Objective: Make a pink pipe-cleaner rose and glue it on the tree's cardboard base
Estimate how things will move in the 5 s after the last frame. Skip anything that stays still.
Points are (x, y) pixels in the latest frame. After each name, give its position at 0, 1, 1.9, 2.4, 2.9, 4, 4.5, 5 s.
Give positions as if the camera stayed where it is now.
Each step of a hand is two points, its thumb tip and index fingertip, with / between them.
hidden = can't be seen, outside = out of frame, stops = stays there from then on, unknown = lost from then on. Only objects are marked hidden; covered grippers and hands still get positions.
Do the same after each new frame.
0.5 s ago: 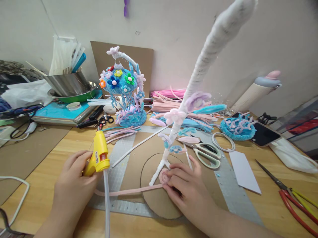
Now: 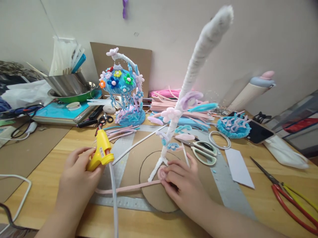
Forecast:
yellow hot glue gun: (101, 149) (117, 167) (117, 174) (119, 176) (122, 173) (109, 179) (124, 183) (137, 187)
pink pipe cleaner coiled into a rose: (162, 173) (163, 186) (163, 194) (163, 194) (163, 194) (163, 176) (164, 175) (166, 172)
left hand: (101, 159)/(97, 149) (117, 181)/(113, 166) (112, 188)/(106, 191) (114, 191)/(109, 193) (118, 191)/(114, 191) (109, 191)/(104, 188) unknown
right hand: (165, 177)/(165, 183) (175, 191)/(167, 188) (133, 226)/(144, 227) (139, 222)/(144, 223) (139, 211)/(143, 217) (171, 180)/(168, 175) (170, 183)/(163, 171) (171, 178)/(162, 172)

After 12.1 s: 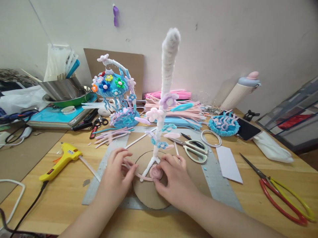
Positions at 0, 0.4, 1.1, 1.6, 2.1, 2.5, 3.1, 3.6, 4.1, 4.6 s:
left hand: (134, 163)/(133, 157) (131, 190)/(131, 197) (144, 170)/(145, 171) (145, 170)/(148, 168) (140, 175)/(145, 178) (152, 166)/(157, 169) (150, 165)/(153, 169) (146, 182)/(152, 172) (147, 179)/(154, 170) (145, 177)/(156, 168)
right hand: (158, 178)/(157, 173) (159, 177)/(157, 173) (158, 178)/(157, 173) (158, 177)/(157, 174) (156, 176)/(157, 174) (159, 176)/(155, 173) (157, 176)/(155, 172) (158, 176)/(156, 173) (158, 176)/(157, 173) (162, 172)/(155, 172)

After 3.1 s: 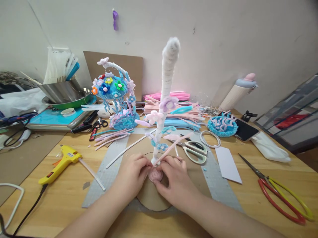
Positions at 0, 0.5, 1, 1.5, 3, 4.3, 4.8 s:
left hand: (150, 166)/(153, 170) (146, 184)/(152, 174) (147, 180)/(154, 172) (146, 179)/(156, 169) (151, 179)/(156, 170) stops
right hand: (157, 178)/(155, 173) (158, 177)/(157, 174) (158, 177)/(157, 175) (163, 174)/(156, 173) (164, 165)/(157, 162) (159, 169)/(155, 170) (160, 170)/(156, 169)

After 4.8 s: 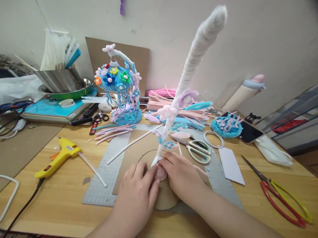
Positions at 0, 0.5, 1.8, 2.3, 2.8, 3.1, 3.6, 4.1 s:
left hand: (155, 179)/(159, 168) (156, 179)/(159, 167) (139, 185)/(158, 170) (146, 186)/(156, 178) (154, 178)/(154, 180) (142, 175)/(144, 180) (152, 182)/(154, 181) (138, 162)/(145, 162)
right hand: (164, 168)/(159, 167) (167, 167)/(161, 170) (160, 171)/(157, 170) (161, 172)/(157, 171) stops

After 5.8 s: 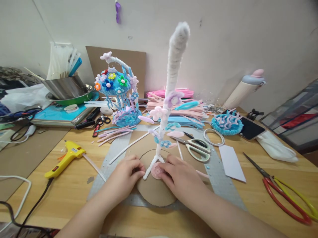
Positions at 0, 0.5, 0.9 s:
left hand: (142, 171)/(144, 176) (151, 184)/(152, 182) (151, 175)/(152, 180)

